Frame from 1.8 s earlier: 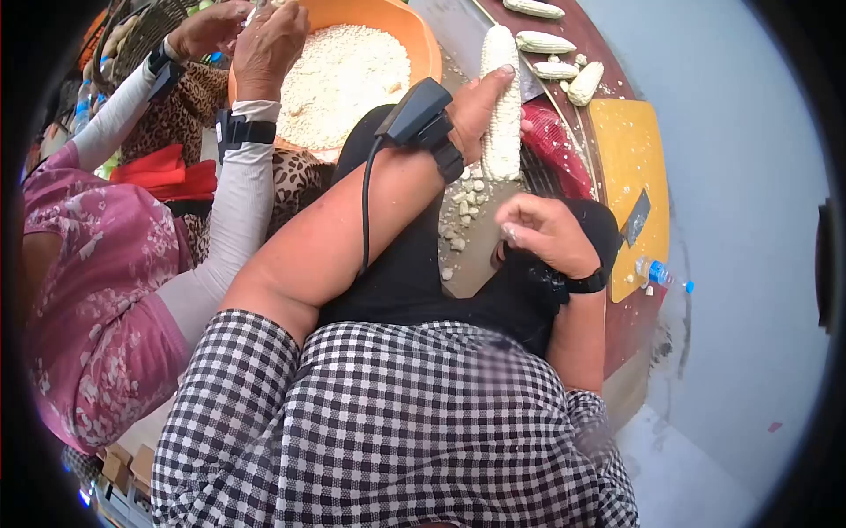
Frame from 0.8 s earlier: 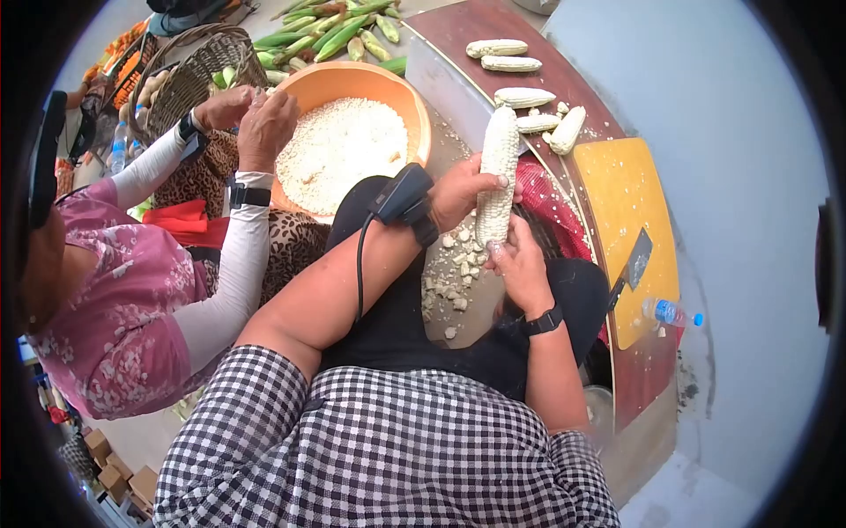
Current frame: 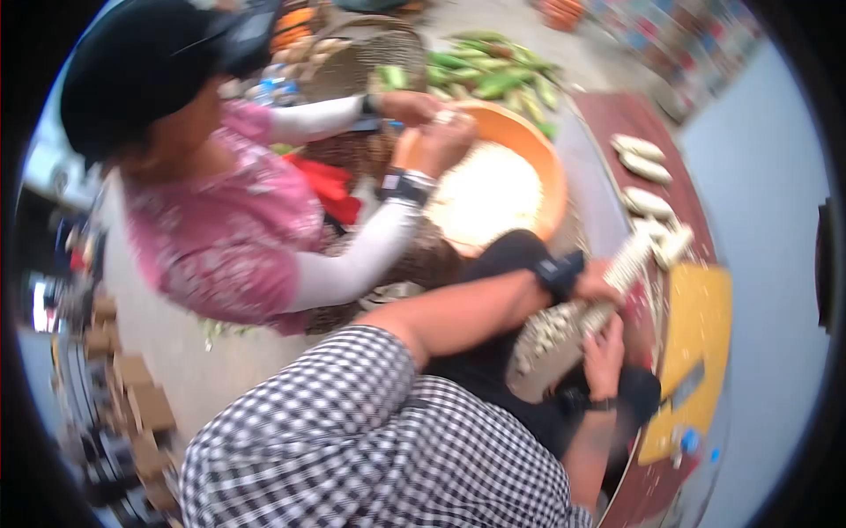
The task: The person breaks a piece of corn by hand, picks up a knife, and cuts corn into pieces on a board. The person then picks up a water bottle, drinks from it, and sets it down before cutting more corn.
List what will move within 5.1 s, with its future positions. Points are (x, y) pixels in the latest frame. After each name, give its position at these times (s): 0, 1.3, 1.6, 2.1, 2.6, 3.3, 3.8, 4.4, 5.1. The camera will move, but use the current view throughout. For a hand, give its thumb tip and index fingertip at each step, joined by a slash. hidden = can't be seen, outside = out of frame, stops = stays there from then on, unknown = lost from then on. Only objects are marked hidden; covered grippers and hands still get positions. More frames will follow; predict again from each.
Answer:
husked white corn cob: (619, 280) (612, 269) (613, 273) (614, 277) (623, 277) (642, 309) (648, 329) (654, 342) (655, 350)
left hand: (619, 305)/(629, 280) (615, 293)/(618, 264) (616, 294)/(624, 271) (615, 298)/(625, 260) (617, 301)/(632, 274) (636, 325)/(646, 311) (641, 342)/(651, 330) (648, 356)/(653, 344) (651, 363)/(657, 350)
right hand: (587, 335)/(605, 309) (583, 323)/(593, 302) (583, 324)/(593, 301) (584, 324)/(591, 304) (592, 322)/(601, 303) (655, 435)/(658, 423) (668, 482)/(670, 485) (708, 448)/(710, 454) (708, 460)/(713, 459)

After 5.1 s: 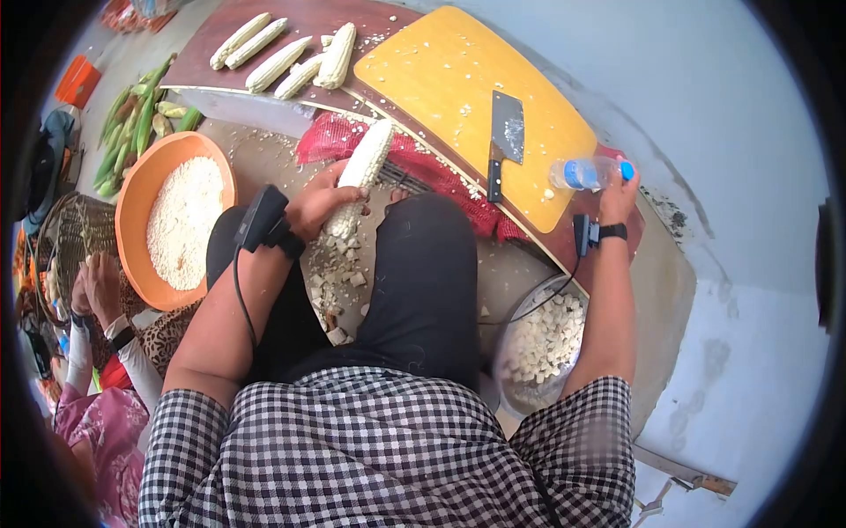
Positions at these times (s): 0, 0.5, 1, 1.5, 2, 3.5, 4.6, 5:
husked white corn cob: (361, 174) (406, 133) (435, 102) (434, 103) (430, 110) stops
clear plastic water bottle with blue label: (588, 174) (561, 280) (537, 309) (534, 265) (571, 280) (288, 368) (281, 340) (284, 360)
blue bottle cap: (627, 170) (611, 293) (580, 317) (583, 272) (697, 374) (172, 447) (176, 383) (174, 432)
left hand: (362, 194)/(372, 167) (411, 161)/(402, 129) (424, 118)/(428, 89) (424, 118)/(418, 81) (486, 313)/(517, 219) (195, 456)/(216, 420) (205, 392)/(201, 352) (200, 445)/(209, 396)
right hand: (614, 167)/(622, 160) (601, 287)/(607, 270) (566, 319)/(574, 303) (565, 277)/(575, 257) (672, 380)/(675, 268) (304, 423)/(290, 366) (293, 395)/(285, 337) (300, 406)/(284, 345)

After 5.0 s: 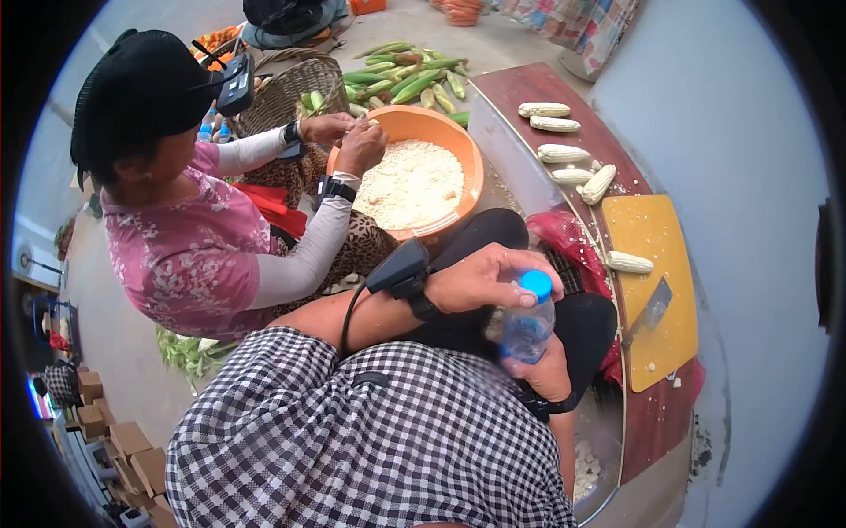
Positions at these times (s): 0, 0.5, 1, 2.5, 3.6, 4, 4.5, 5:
clear plastic water bottle with blue label: (527, 325) (523, 310) (521, 313) (597, 313) (678, 527) outside hidden hidden
blue bottle cap: (535, 284) (525, 266) (526, 267) (485, 250) (488, 265) stops
left hand: (533, 308)/(557, 292) (541, 288)/(541, 267) (532, 288)/(548, 266) (494, 262)/(497, 247) (494, 274)/(500, 258) stops
right hand: (504, 361)/(521, 319) (502, 347)/(521, 315) (501, 350)/(520, 309) (559, 348)/(600, 288) (707, 441)/(749, 431) unknown

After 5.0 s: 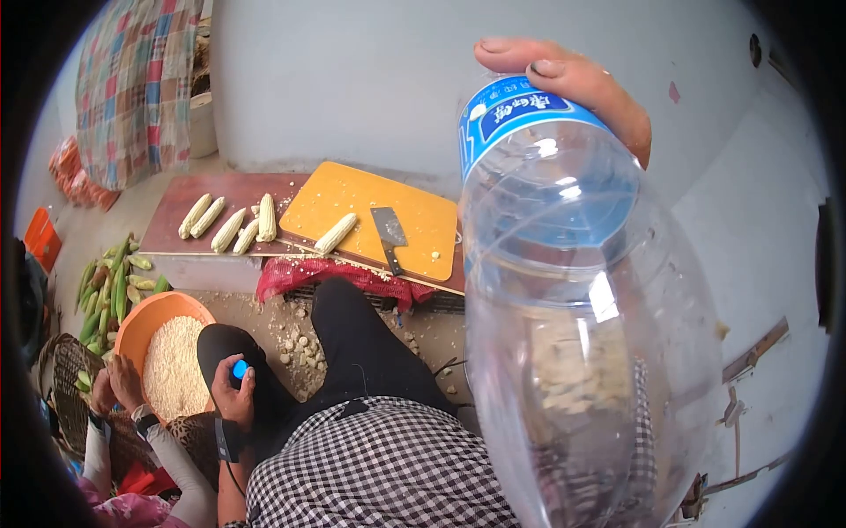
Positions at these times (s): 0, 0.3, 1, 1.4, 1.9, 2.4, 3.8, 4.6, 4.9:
clear plastic water bottle with blue label: (582, 297) (594, 281) (621, 290) (615, 310) (349, 410) (286, 306) (265, 318) stops
blue bottle cap: (241, 370) (243, 369) (248, 367) (251, 367) (245, 369) (234, 374) (214, 399) stops
left hand: (249, 369)/(242, 360) (251, 369)/(243, 358) (257, 369)/(249, 357) (260, 368)/(251, 356) (255, 372)/(245, 358) (243, 376)/(230, 363) (222, 397)/(211, 388) stops
right hand: (481, 173)/(553, 82) (491, 150)/(561, 58) (520, 145)/(600, 60) (496, 164)/(576, 65) (300, 385)/(279, 353) (275, 352)/(269, 307) (271, 350)/(260, 316) stops

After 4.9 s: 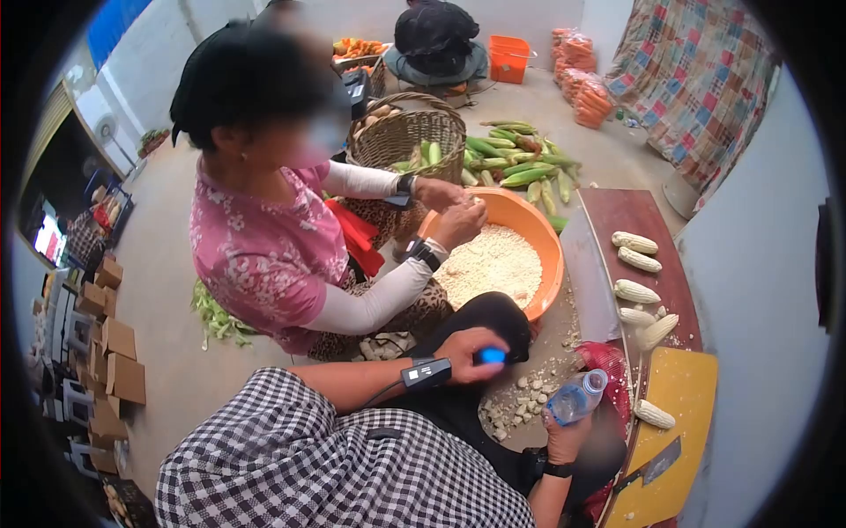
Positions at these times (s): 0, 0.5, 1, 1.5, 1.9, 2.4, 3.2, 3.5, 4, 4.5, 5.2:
clear plastic water bottle with blue label: (576, 399) (572, 405) (577, 407) (570, 402) (566, 393) (586, 413) (607, 520) (610, 521) (602, 508) (592, 500) (587, 507)
right hand: (544, 409)/(576, 389) (541, 414)/(572, 394) (541, 415)/(570, 394) (536, 412)/(566, 391) (537, 405)/(568, 384) (546, 420)/(583, 395) (557, 511)/(611, 483) (565, 514)/(612, 487) (554, 502)/(601, 478) (542, 496)/(594, 473) (582, 482)/(621, 464)

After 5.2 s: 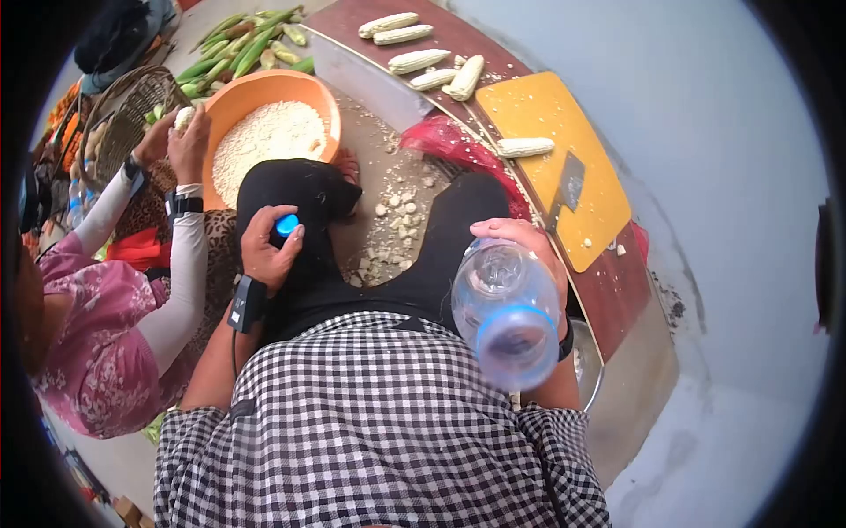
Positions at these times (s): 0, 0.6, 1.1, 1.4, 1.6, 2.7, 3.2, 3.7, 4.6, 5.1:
clear plastic water bottle with blue label: (505, 304) (576, 412) (578, 429) (634, 446) (666, 456) hidden hidden hidden hidden hidden
blue bottle cap: (287, 224) (289, 229) (290, 230) (288, 232) (287, 233) (287, 239) (283, 242) stops
left hand: (298, 228)/(292, 212) (297, 233)/(293, 216) (300, 233)/(295, 217) (298, 233)/(293, 218) (297, 233)/(292, 218) (296, 240)/(291, 224) (293, 243)/(288, 227) stops
right hand: (472, 278)/(496, 229) (537, 319)/(564, 281) (545, 331)/(582, 294) (616, 333)/(690, 310) (668, 325)/(751, 322) unknown

